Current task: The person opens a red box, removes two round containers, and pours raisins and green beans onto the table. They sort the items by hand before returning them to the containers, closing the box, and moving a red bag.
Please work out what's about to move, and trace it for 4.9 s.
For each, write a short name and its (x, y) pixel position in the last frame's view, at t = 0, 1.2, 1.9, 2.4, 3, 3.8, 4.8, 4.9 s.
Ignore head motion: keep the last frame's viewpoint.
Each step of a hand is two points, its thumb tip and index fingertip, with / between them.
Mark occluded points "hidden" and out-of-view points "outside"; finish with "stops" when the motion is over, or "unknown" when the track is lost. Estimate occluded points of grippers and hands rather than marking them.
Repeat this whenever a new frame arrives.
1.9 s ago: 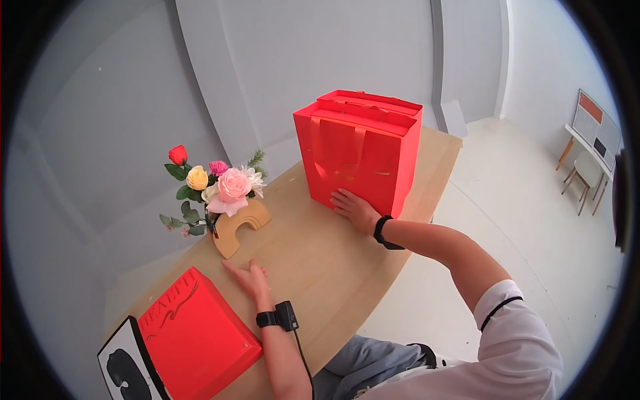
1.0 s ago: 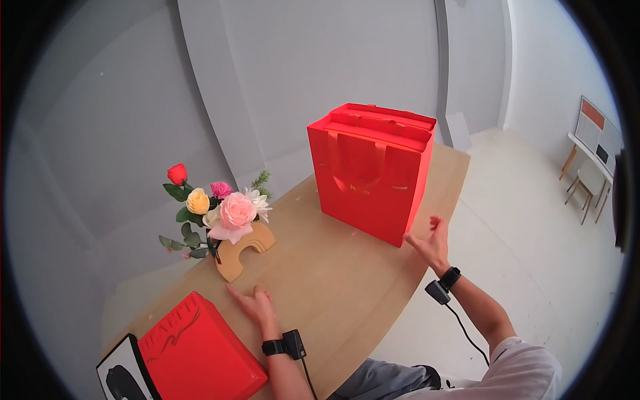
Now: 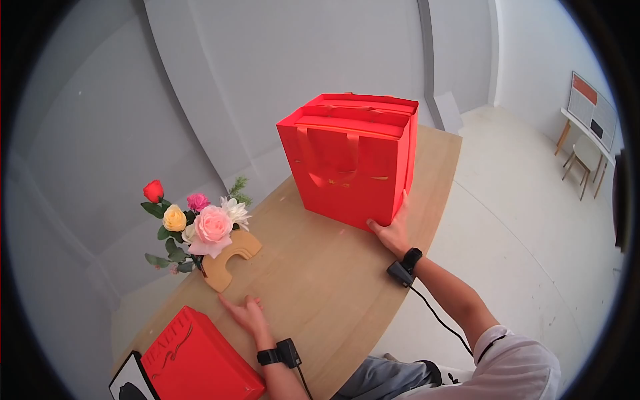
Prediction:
red paper gift bag: (345, 173) (347, 172) (343, 169) (341, 169) (343, 174) (342, 156) (340, 146) (338, 145)
red paper gift bag: (380, 105) (377, 106) (378, 105) (378, 105) (403, 129) (396, 129) (386, 125) (388, 127)
left hand: (247, 299)/(219, 293) (249, 299)/(221, 293) (250, 297)/(224, 292) (251, 297)/(225, 290) (395, 232)/(353, 217) (377, 210)/(348, 196) (371, 194)/(343, 180) (373, 200)/(346, 184)
right hand: (370, 220)/(404, 190) (369, 229)/(397, 201) (392, 232)/(363, 224) (384, 226)/(362, 230) (399, 207)/(405, 173) (388, 197)/(398, 165) (380, 183)/(388, 159) (381, 183)/(392, 161)

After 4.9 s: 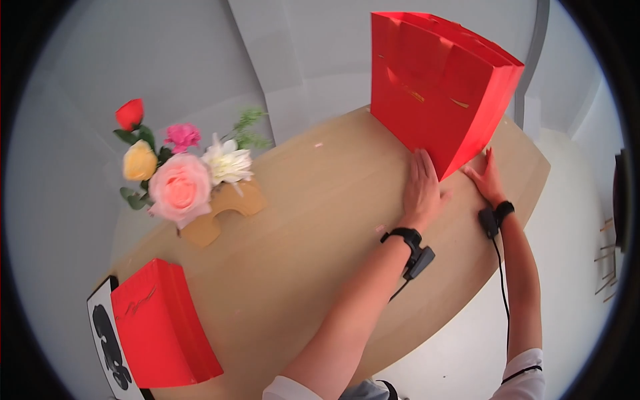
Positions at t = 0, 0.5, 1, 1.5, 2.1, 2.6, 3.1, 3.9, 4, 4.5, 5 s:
red square gift box: (157, 328) (157, 328) (167, 316) (181, 336) (228, 343) (254, 347) (256, 343) (257, 327) (255, 326) (260, 313) (308, 298)
left hand: (448, 191)/(422, 151) (366, 370)/(366, 351) (138, 370)/(134, 359) (161, 392)/(158, 379) outside/(191, 392) outside/(205, 397) outside/(206, 390) outside/(207, 380) outside/(205, 378) (177, 347)/(197, 327) (221, 335)/(245, 313)
right hand: (465, 167)/(488, 144) (408, 252)/(416, 225) (192, 341)/(209, 305) (206, 365)/(210, 331) (279, 377)/(274, 351) (322, 379)/(312, 351) (324, 381)/(313, 344) (324, 360)/(310, 324) (320, 360)/(306, 322) (285, 310)/(280, 286) (348, 295)/(346, 257)

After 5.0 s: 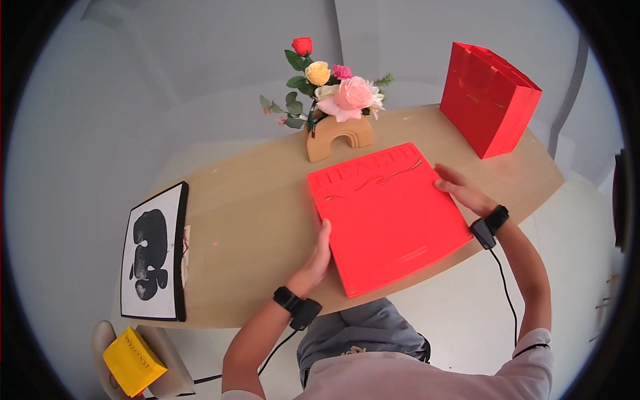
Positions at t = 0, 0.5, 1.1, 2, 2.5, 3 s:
red square gift box: (388, 216) (424, 199) (435, 160) (433, 148) (442, 143) (441, 132)
left hand: (324, 220)/(338, 217) (359, 199)/(362, 189) (348, 208)/(351, 195) (343, 212)/(351, 196) (347, 214)/(353, 196) (350, 216)/(354, 196)
right hand: (439, 181)/(433, 170) (430, 254)/(410, 229) (445, 215)/(429, 176) (412, 207)/(407, 184) (421, 193)/(417, 174) (419, 175)/(416, 156)

